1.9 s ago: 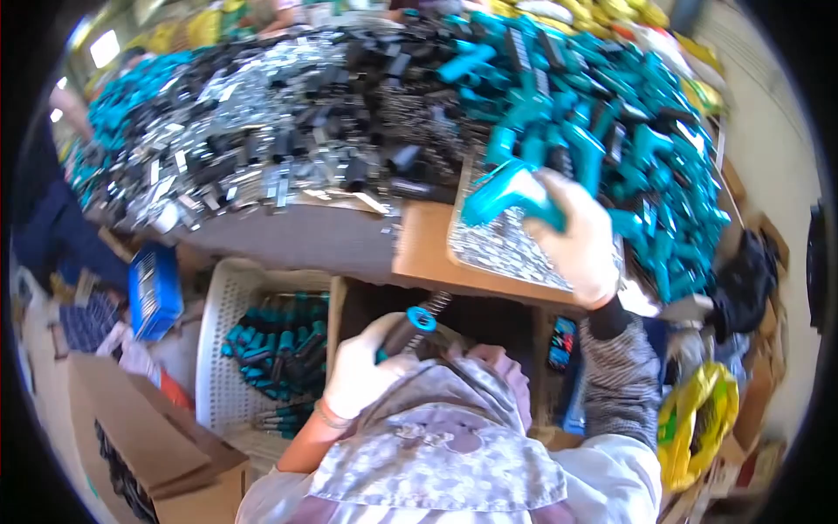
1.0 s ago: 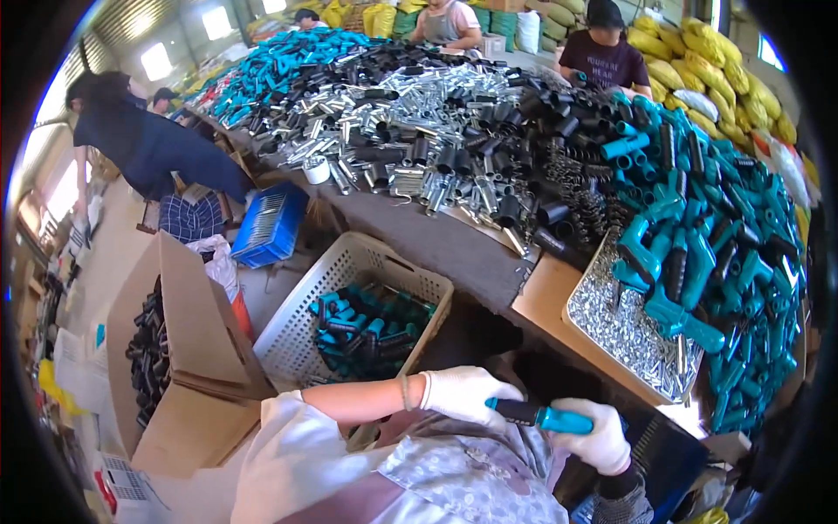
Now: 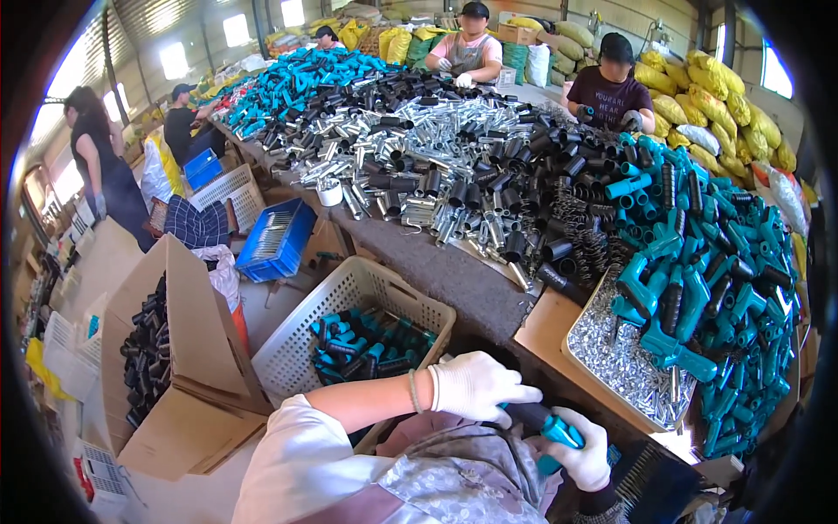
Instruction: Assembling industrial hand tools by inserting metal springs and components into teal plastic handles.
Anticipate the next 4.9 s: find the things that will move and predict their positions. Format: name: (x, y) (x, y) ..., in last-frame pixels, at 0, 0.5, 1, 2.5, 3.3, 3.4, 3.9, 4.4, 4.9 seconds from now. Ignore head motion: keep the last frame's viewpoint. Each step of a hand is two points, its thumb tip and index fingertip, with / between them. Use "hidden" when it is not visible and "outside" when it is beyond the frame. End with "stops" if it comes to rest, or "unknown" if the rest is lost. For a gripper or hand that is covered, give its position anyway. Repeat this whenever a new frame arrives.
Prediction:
teal pistol-grip handle: (560, 438) (563, 440) (541, 421) (495, 394) (508, 407) (506, 410) (524, 450) (530, 462) (570, 455)
teal barrel assembly with black sleeve: (526, 413) (496, 436) (537, 345) (441, 336) (474, 346) (476, 346) (539, 392) (532, 415) (522, 407)
left hand: (502, 422)/(534, 394) (479, 444)/(494, 440) (517, 338)/(510, 296) (425, 264)/(426, 279) (452, 282)/(460, 284) (461, 279)/(478, 273) (484, 272)/(489, 261) (474, 244)/(470, 244) (496, 329)/(497, 329)
right hand: (541, 445)/(549, 415) (531, 459)/(518, 451) (526, 424)/(542, 385) (511, 417)/(501, 391) (490, 426)/(488, 384) (492, 425)/(479, 389) (527, 401)/(520, 385) (532, 417)/(513, 397) (506, 408)/(523, 378)

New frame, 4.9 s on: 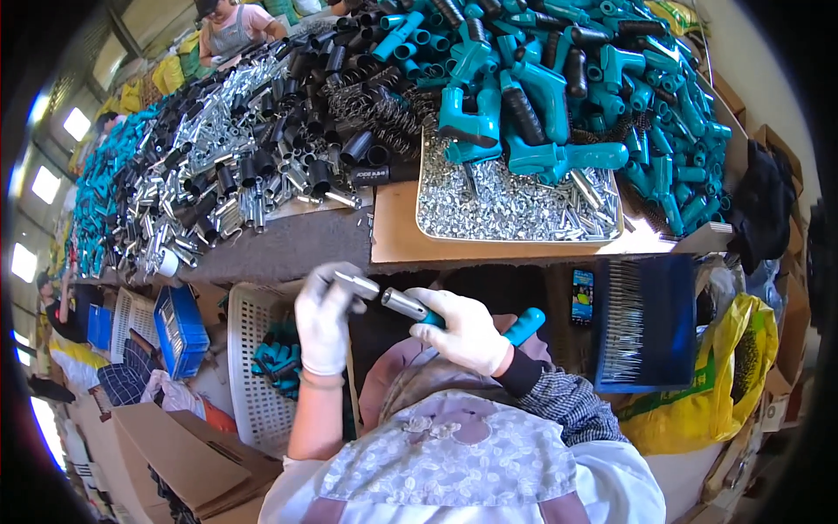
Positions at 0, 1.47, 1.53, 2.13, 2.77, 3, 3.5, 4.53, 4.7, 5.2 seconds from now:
teal pistol-grip handle: (520, 330) (535, 330) (540, 332) (542, 330) (545, 325) (549, 323) (545, 318) (439, 343) (441, 330) (451, 323)
teal barrel assembly with black sleeve: (433, 318) (450, 352) (443, 350) (445, 347) (448, 348) (460, 345) (460, 340) hidden hidden hidden
short steel nozzle: (356, 284) (395, 351) (368, 342) (382, 341) (383, 339) (397, 342) (398, 335) hidden hidden hidden
left hand: (343, 271)/(350, 267) (394, 371)/(401, 341) (386, 368)/(378, 326) (381, 360)/(396, 348) (374, 356)/(389, 341) (389, 361)/(403, 359) (400, 349)/(405, 331) (447, 346)/(437, 324) (450, 342)/(440, 322) (456, 335)/(449, 313)
right hand: (417, 331)/(412, 291) (442, 366)/(431, 354) (430, 360)/(425, 344) (428, 361)/(425, 342) (428, 359)/(426, 340) (439, 358)/(436, 338) (442, 352)/(436, 330) (358, 252)/(359, 259) (327, 258)/(330, 264) (373, 266)/(379, 272)

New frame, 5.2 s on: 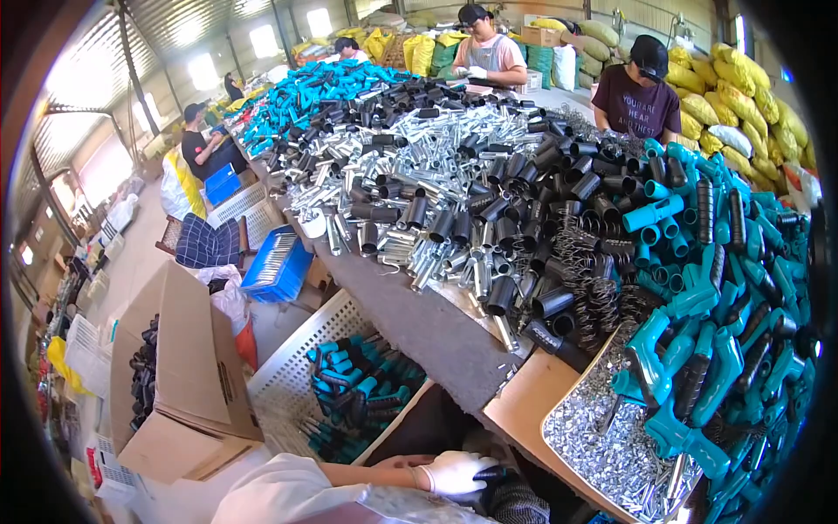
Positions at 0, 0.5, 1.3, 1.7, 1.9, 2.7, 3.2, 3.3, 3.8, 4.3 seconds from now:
teal pistol-grip handle: (491, 473) (471, 455) (428, 412) (360, 375) (396, 400) hidden hidden hidden hidden hidden
wide slotted steel tube: (505, 333) (505, 333) (505, 333) (505, 333) (505, 333) (491, 322) (490, 333) (491, 365) (484, 389) (475, 396)
narrow steel inner tube: hidden hidden hidden hidden hidden hidden hidden hidden (463, 343) (463, 361)
black cylindrical sleeve: (500, 295) (500, 295) (500, 295) (500, 295) (500, 295) (500, 295) (502, 296) (502, 296) (478, 348) (478, 348)
left hand: (485, 485)/(496, 464) (497, 478)/(503, 466) (394, 429)/(400, 397) (360, 392)/(359, 365) (387, 411)/(391, 391) (455, 300)/(459, 291) (522, 280)/(525, 281) (520, 264)/(523, 261) (444, 296)/(456, 307) (479, 404)/(491, 381)
right hand: (475, 374)/(475, 380) (520, 438)/(524, 432) (555, 464)/(545, 454) (526, 464)/(519, 459) (527, 466)/(521, 461) (495, 345)/(497, 341) (500, 351)/(507, 341) (506, 375)/(508, 360) (489, 400)/(484, 387) (495, 404)/(471, 391)

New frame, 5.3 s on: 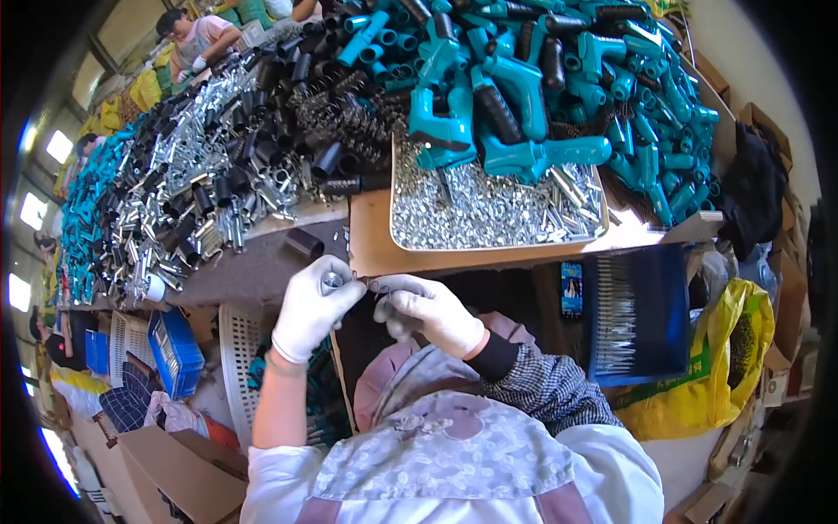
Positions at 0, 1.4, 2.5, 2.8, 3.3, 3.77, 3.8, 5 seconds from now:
wide slotted steel tube: (333, 280) (465, 357) (451, 337) (451, 331) (384, 317) (391, 320) (399, 324) (423, 356)
narrow steel inner tube: hidden (452, 361) (435, 352) (435, 346) (365, 348) (368, 351) (374, 358) (389, 377)
dark coil spring: hidden (494, 355) (479, 322) (475, 315) (397, 289) (403, 291) (413, 300) (447, 337)
thin steel firing pin: hidden hidden hidden (542, 312) (407, 351) (413, 352) (422, 350) (472, 327)
left hand: (352, 278)/(345, 275) (464, 366)/(469, 349) (444, 352)/(448, 330) (449, 352)/(449, 327) (379, 348)/(370, 314) (381, 356)/(379, 320) (382, 357)/(379, 320) (414, 377)/(408, 351)
right hand: (398, 293)/(376, 287) (510, 342)/(498, 337) (602, 259)/(607, 254) (557, 300)/(551, 291) (424, 358)/(413, 345) (422, 362)/(421, 354) (422, 360)/(422, 351) (472, 339)/(469, 330)

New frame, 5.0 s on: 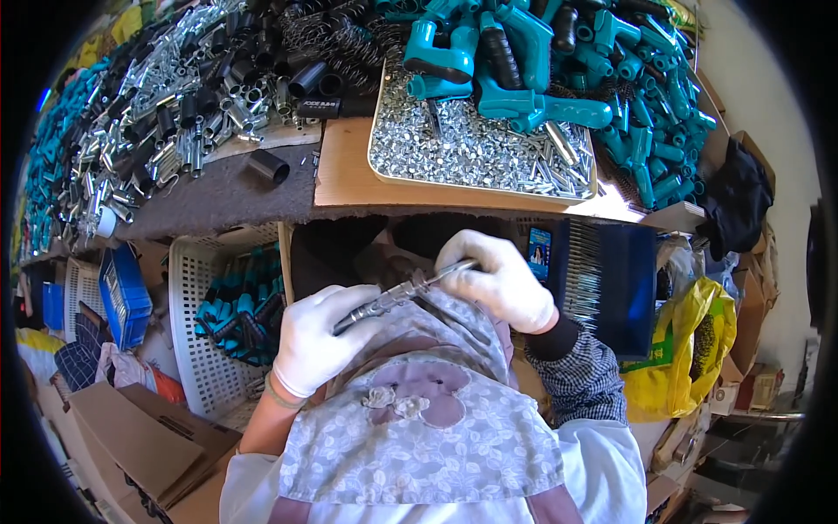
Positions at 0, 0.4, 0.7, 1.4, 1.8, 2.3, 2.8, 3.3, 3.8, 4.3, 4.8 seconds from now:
wide slotted steel tube: (386, 301) (389, 306) (393, 299) (392, 294) (387, 285) (383, 285) (381, 277) (376, 265) (375, 308) hidden hidden
narrow steel inner tube: (350, 321) (348, 324) (352, 322) (362, 317) (354, 308) (351, 309) (348, 301) (336, 296) (350, 321) (362, 337) hidden
dark coil spring: (418, 280) (411, 293) (411, 288) (409, 277) (408, 271) (404, 272) (404, 263) (397, 248) hidden hidden hidden
thin steel firing pin: (448, 271) (430, 286) (428, 279) hidden hidden hidden hidden hidden hidden hidden hidden
teal slotted barrel housing: hidden hidden hidden hidden hidden hidden hidden (471, 200) (440, 286) (412, 317) (436, 319)
left hand: (377, 322)/(373, 293) (377, 330)/(376, 299) (379, 327)/(376, 296) (378, 314)/(380, 294) (374, 307)/(371, 286) (371, 310)/(365, 288) (373, 302)/(366, 280) (362, 295)/(354, 269) (382, 323)/(374, 291) (397, 349)/(402, 302) (434, 338)/(437, 299)
right hand: (447, 284)/(443, 275) (416, 299)/(418, 281) (449, 266)/(410, 258) (423, 274)/(388, 262) (537, 160)/(526, 143) (490, 5)/(489, 3) outside (524, 166)/(511, 147) (466, 290)/(456, 273) (426, 330)/(412, 294) (456, 285)/(447, 269)

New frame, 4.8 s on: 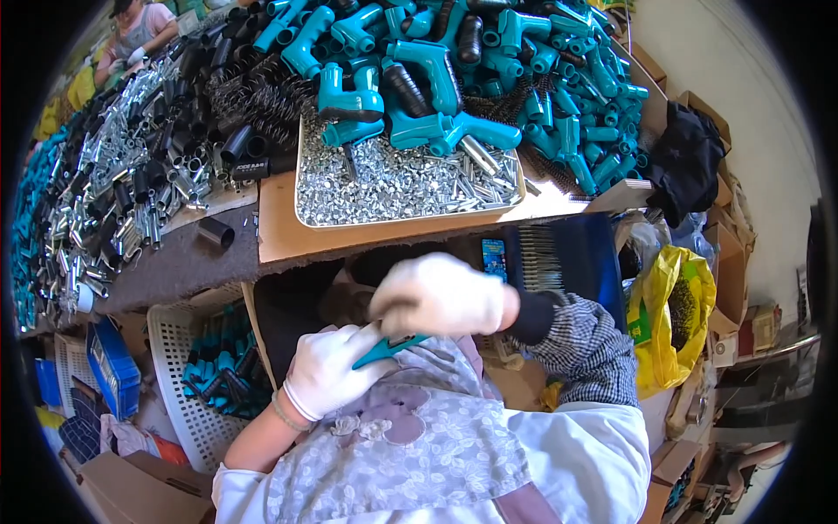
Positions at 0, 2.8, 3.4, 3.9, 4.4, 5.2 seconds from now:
teal slotted barrel housing: (386, 348) (353, 326) (355, 331) (342, 336) (363, 328) (314, 298)
left hand: (390, 366)/(384, 330) (347, 350)/(339, 314) (344, 355)/(341, 301) (346, 354)/(330, 287) (361, 352)/(339, 304) (308, 325)/(316, 295)
right hand: (397, 314)/(388, 300) (422, 164)/(425, 165) (361, 295)/(363, 292) (366, 356)/(349, 318) (392, 224)/(391, 215) (329, 314)/(327, 304)

